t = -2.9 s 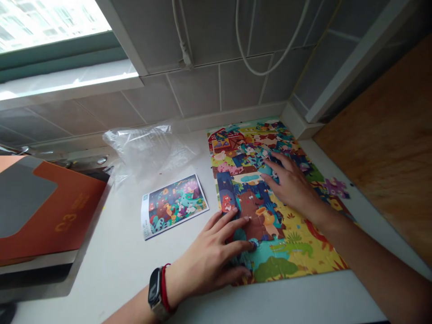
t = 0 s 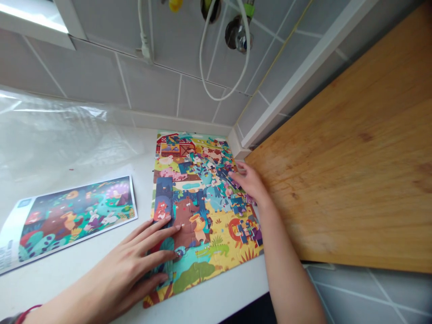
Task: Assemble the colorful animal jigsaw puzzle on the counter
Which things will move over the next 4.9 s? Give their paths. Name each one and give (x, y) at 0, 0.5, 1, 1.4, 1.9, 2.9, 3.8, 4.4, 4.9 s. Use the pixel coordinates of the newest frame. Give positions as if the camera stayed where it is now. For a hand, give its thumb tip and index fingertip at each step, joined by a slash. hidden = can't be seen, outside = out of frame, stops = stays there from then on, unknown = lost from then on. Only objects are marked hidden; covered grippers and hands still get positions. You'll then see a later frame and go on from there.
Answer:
dark blue puzzle piece: hidden hidden hidden hidden hidden hidden (181, 170) (192, 191) (178, 198)
left hand: (164, 272)/(181, 253) (162, 286)/(179, 257) (160, 286)/(179, 254) (160, 285)/(178, 255) (160, 262)/(170, 257) (192, 176)/(197, 162) (183, 165)/(177, 164) (188, 197)/(193, 188) (177, 198)/(184, 193)
right hand: (232, 172)/(234, 164) (238, 173)/(237, 171) (238, 214)/(232, 196) (229, 202)/(231, 194) (222, 175)/(223, 166) (215, 181)/(212, 169) (226, 168)/(220, 163) (199, 188)/(194, 182) (222, 173)/(221, 167)

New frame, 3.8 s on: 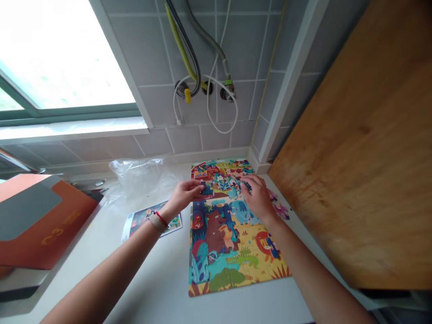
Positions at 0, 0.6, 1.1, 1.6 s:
dark blue puzzle piece: (207, 190) (216, 205) (206, 210) hidden
left hand: (207, 185)/(205, 186) (213, 209)/(217, 202) (205, 210)/(211, 207) (204, 213)/(210, 205)
right hand: (242, 183)/(238, 180) (221, 202)/(218, 198) (244, 189)/(243, 183) (240, 198)/(240, 188)

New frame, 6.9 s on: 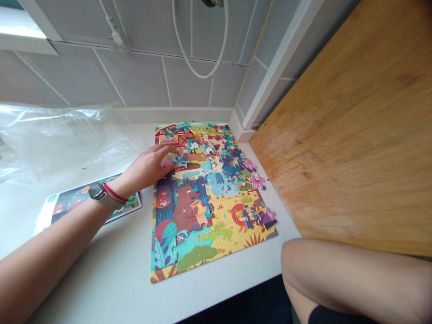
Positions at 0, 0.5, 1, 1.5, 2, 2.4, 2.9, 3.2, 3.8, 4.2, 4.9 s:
teal leaf-patterned puzzle piece: (181, 163) (181, 163) (182, 163) (189, 157) (212, 155) hidden hidden hidden hidden hidden hidden
left hand: (175, 163)/(178, 152) (176, 163)/(178, 154) (180, 163)/(186, 159) (180, 155)/(181, 154) (190, 187)/(198, 172) (191, 189)/(198, 172) (189, 186)/(198, 173) (187, 183)/(195, 173) stops

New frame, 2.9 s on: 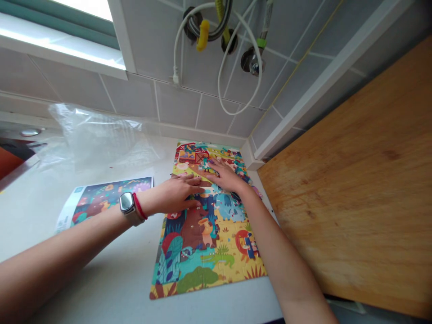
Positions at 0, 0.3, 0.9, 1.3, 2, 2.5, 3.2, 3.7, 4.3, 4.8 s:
navy puzzle piece: hidden hidden hidden hidden (243, 175) (246, 169) (204, 178) (199, 169) (192, 165) (195, 160)
navy edge puzzle piece: hidden hidden hidden hidden (238, 191) (238, 191) (237, 189) (237, 188) (223, 165) (204, 162)
left hand: (199, 203)/(209, 191) (198, 200)/(206, 191) (198, 198)/(206, 190) (198, 198)/(207, 190) (198, 199)/(207, 189) (198, 198)/(208, 188) (206, 179)/(201, 183) (202, 170)/(198, 168) (198, 166)/(194, 162) (205, 165)/(198, 159)
right hand: (206, 177)/(205, 164) (205, 177)/(206, 164) (205, 177)/(205, 164) (205, 177)/(205, 164) (243, 184)/(243, 177) (245, 173)/(245, 172) (218, 184)/(220, 180) (241, 193)/(236, 182) (223, 171)/(232, 167) (205, 165)/(212, 170)

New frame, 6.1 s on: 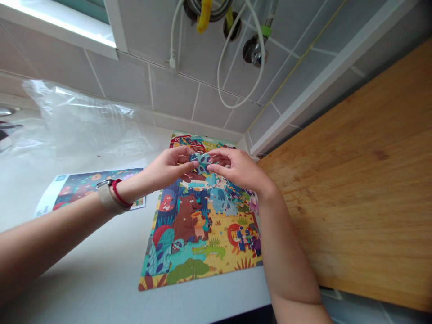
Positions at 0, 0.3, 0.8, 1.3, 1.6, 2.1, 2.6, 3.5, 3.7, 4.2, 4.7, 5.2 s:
teal leaf-patterned puzzle piece: (203, 162) (201, 163) (209, 176) (204, 175) (176, 156) (177, 158) (175, 160) (180, 158) (180, 160) (180, 160) (177, 159) (177, 159)
left hand: (205, 165)/(197, 162) (202, 165)/(195, 163) (210, 181)/(207, 178) (206, 175)/(206, 170) (178, 153)/(175, 149) (175, 155)/(176, 152) (174, 155)/(176, 153) (173, 154)/(177, 155) (173, 153)/(177, 154) (173, 152)/(176, 153) (202, 188)/(198, 185) (190, 215)/(195, 216)
right hand: (206, 168)/(207, 160) (226, 183)/(218, 168) (215, 181)/(218, 184) (211, 178)/(214, 178) (214, 189)/(214, 179) (213, 188)/(214, 178) (212, 187)/(214, 179) (213, 187)/(213, 175) (212, 186)/(212, 175) (213, 185)/(213, 176) (213, 184)/(217, 183) (212, 185)/(213, 182)

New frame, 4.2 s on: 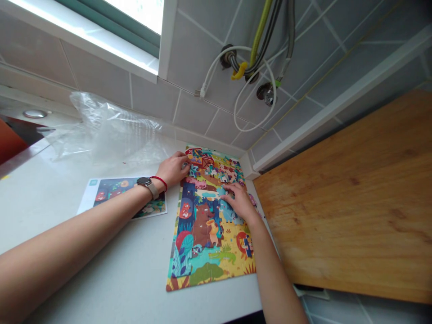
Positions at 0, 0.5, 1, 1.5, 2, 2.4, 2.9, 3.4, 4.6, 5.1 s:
left hand: (189, 164)/(190, 164) (218, 199)/(213, 195) (207, 222)/(211, 223) (199, 208)/(204, 199) (221, 216)/(223, 211) (217, 215)/(222, 202) (217, 211)/(219, 199) (216, 211)/(220, 200) (216, 212)/(220, 205) (215, 212)/(219, 205)
right hand: (222, 196)/(222, 188) (222, 195)/(226, 195) (222, 196)/(222, 193) (252, 180)/(247, 182) (270, 177)/(256, 180) (276, 177)/(264, 178) (236, 202)/(236, 188) (241, 182)/(243, 183) (236, 189)/(237, 180) (226, 191)/(222, 188)

